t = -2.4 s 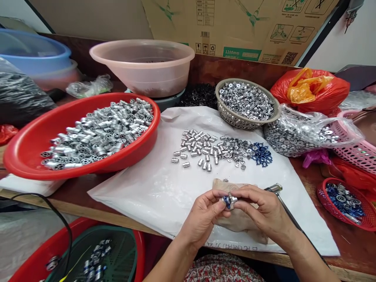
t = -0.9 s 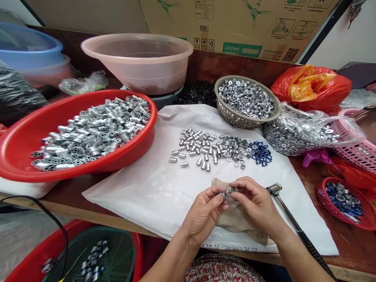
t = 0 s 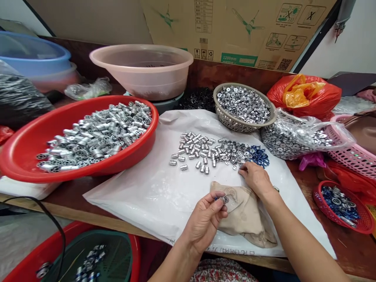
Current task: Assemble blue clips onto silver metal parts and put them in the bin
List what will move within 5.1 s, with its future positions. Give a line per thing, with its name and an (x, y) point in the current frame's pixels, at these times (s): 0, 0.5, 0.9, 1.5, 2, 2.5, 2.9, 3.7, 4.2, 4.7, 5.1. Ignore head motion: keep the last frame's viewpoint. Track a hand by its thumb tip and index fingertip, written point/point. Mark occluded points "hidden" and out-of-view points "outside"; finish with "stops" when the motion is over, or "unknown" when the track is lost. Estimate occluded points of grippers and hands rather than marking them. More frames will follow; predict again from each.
small hammer with black grip: (276, 190) (276, 190) (276, 190) (276, 190) (273, 217) (249, 222) (284, 210) (288, 218) (293, 226) stops
blue clip: hidden hidden hidden hidden hidden hidden hidden (256, 182) (232, 197) (231, 200) (224, 195)
left hand: (226, 200)/(223, 194) (227, 200)/(223, 192) (227, 205)/(222, 196) (230, 205)/(232, 202) (228, 206)/(232, 192) (226, 206)/(231, 188) (226, 206)/(233, 192) (203, 174)/(210, 173) (232, 198)/(231, 193) (232, 200)/(233, 202) (225, 194)/(226, 189)
right hand: (241, 170)/(239, 168) (232, 198)/(229, 190) (230, 202)/(228, 195) (255, 211)/(252, 196) (280, 231)/(270, 215) (263, 235)/(256, 210) (282, 201)/(281, 200) (256, 183)/(254, 177) (234, 201)/(229, 191) (235, 180)/(230, 178) (238, 171)/(236, 170)

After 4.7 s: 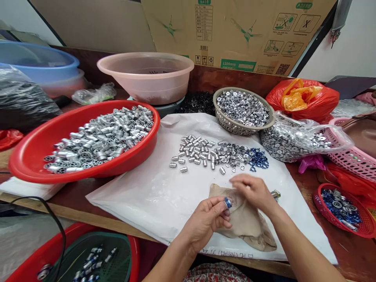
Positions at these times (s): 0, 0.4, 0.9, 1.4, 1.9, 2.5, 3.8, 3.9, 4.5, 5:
small hammer with black grip: (276, 196) (276, 196) (276, 196) (276, 196) (276, 196) (276, 196) (276, 196) (276, 196) (276, 196) (285, 218)
silver cylindrical part: (226, 204) (220, 197) (222, 198) (223, 202) (221, 204) (217, 193) (221, 198) (222, 199) (222, 201) (224, 203)
blue clip: (229, 202) (222, 197) (223, 198) (224, 202) (224, 204) (217, 198) hidden hidden hidden hidden
round silver cap: hidden (233, 175) (229, 194) (229, 200) (228, 204) hidden hidden hidden hidden hidden
left hand: (229, 202)/(230, 204) (223, 195)/(224, 191) (225, 198)/(223, 191) (226, 205)/(223, 197) (226, 207)/(226, 200) (219, 190)/(221, 184) (225, 201)/(223, 194) (226, 202)/(223, 195) (227, 204)/(224, 198) (224, 208)/(231, 201)
right hand: (233, 183)/(229, 181) (237, 173)/(234, 172) (232, 197)/(226, 190) (229, 203)/(226, 197) (227, 208)/(224, 206) (234, 177)/(230, 177) (229, 201)/(225, 195) (230, 200)/(228, 195) (229, 205)/(230, 202) (283, 220)/(286, 213)

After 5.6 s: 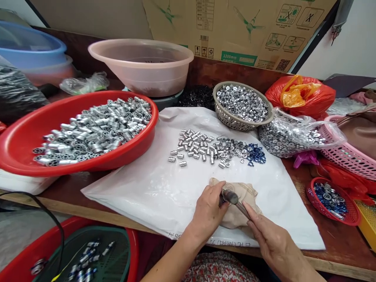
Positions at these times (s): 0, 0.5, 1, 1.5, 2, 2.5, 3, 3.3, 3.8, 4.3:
small hammer with black grip: (243, 210) (286, 210) (278, 199) stops
silver cylindrical part: hidden hidden hidden hidden hidden hidden hidden hidden (224, 201) (235, 209)
pile of silver cylinders: (195, 146) (195, 146) (195, 146) (198, 148) (193, 162) stops
pile of round silver caps: (232, 149) (232, 149) (232, 149) (231, 150) (230, 163) (237, 164) stops
pile of blue clips: (255, 154) (255, 154) (255, 154) (255, 154) (261, 151) (259, 174) (260, 178) (260, 175) (266, 173) (266, 173)
right hand: (260, 230)/(252, 205) (285, 220)/(283, 204) (242, 162)/(239, 157) (215, 145)/(213, 139) (230, 151)/(227, 144) (252, 153)/(247, 149) (238, 149)/(233, 144) (252, 159)/(248, 152) (259, 192)/(256, 192) (241, 214)/(237, 204)

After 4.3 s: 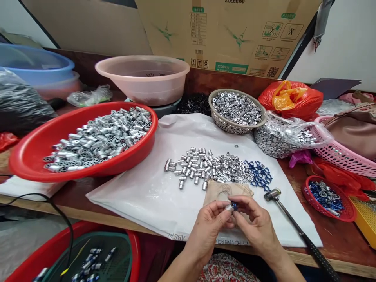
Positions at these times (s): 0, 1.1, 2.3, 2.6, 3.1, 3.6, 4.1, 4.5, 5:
silver cylindrical part: (229, 208) (219, 199) (227, 204) (226, 205) (221, 185) (224, 185) (224, 186) (225, 189) (225, 192)
blue clip: (234, 207) (220, 198) (228, 204) (228, 205) (222, 188) (223, 189) (222, 189) (220, 189) (222, 192)
left hand: (233, 210)/(234, 205) (221, 198)/(222, 195) (228, 200)/(229, 198) (228, 201)/(229, 203) (222, 182)/(224, 183) (225, 182)/(225, 179) (227, 186)/(226, 181) (229, 191)/(226, 185) (231, 196)/(229, 189)
right hand: (236, 213)/(232, 203) (227, 176)/(223, 176) (238, 205)/(230, 200) (239, 207)/(229, 203) (228, 187)/(224, 186) (232, 173)/(230, 175) (234, 189)/(228, 180) (232, 193)/(227, 185) (231, 196)/(225, 188)

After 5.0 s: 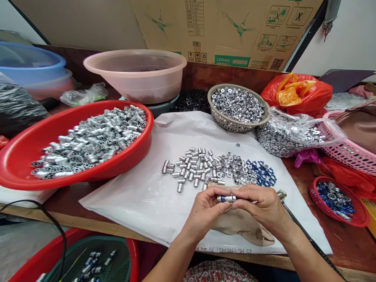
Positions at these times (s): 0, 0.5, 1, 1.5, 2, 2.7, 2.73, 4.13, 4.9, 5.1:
small hammer with black grip: (300, 226) (292, 216) (270, 221) (288, 209) (296, 218) (311, 233) stops
silver cylindrical part: (226, 199) (226, 200) (226, 199) (225, 202) (146, 242) hidden hidden hidden hidden hidden
silver cylindrical part: hidden hidden hidden hidden hidden (216, 191) (217, 194) (219, 195) (223, 203) (224, 203)
blue clip: hidden hidden hidden hidden hidden (243, 192) (238, 194) (221, 195) (225, 203) (226, 205)
left hand: (233, 203)/(231, 195) (223, 206)/(234, 195) (224, 207)/(227, 184) (223, 208)/(227, 186) (151, 243)/(157, 230) (216, 195)/(219, 189) (219, 196)/(222, 192) (221, 195)/(222, 188) (226, 203)/(225, 197) (227, 203)/(227, 197)
right hand: (233, 203)/(227, 194) (289, 217)/(293, 212) (264, 233)/(255, 206) (285, 223)/(282, 201) (261, 189)/(260, 188) (243, 197)/(241, 187) (239, 198)/(236, 189) (233, 180)/(227, 176) (232, 205)/(225, 196) (231, 206)/(225, 196)

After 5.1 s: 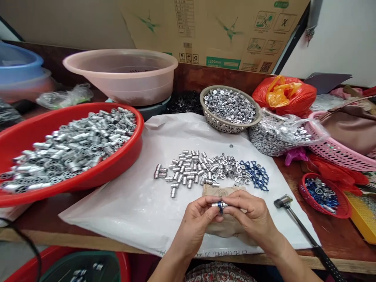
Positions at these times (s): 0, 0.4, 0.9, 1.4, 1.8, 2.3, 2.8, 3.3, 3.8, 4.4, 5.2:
small hammer with black grip: (304, 231) (304, 231) (304, 231) (304, 231) (304, 231) (304, 231) (304, 231) (264, 229) (246, 220) (272, 229) (272, 229)
silver cylindrical part: (219, 205) (212, 196) (214, 191) (216, 190) (219, 194) (221, 204) (216, 206) (220, 203) (219, 206) (148, 248) hidden
blue clip: (221, 207) (213, 197) (214, 197) hidden hidden hidden hidden hidden hidden hidden hidden
left hand: (222, 205)/(222, 199) (213, 192)/(211, 183) (215, 189)/(217, 185) (216, 191)/(216, 185) (220, 197)/(219, 190) (222, 206)/(221, 198) (220, 209)/(226, 205) (220, 209)/(223, 190) (219, 211)/(222, 190) (151, 252)/(160, 239) (205, 187)/(208, 183)
right hand: (226, 208)/(219, 198) (234, 182)/(230, 182) (240, 163)/(238, 164) (236, 165)/(235, 163) (225, 195)/(221, 191) (228, 205)/(224, 201) (278, 218)/(279, 206) (262, 239)/(253, 213) (258, 229)/(249, 206) (259, 187)/(259, 187) (236, 196)/(231, 186)

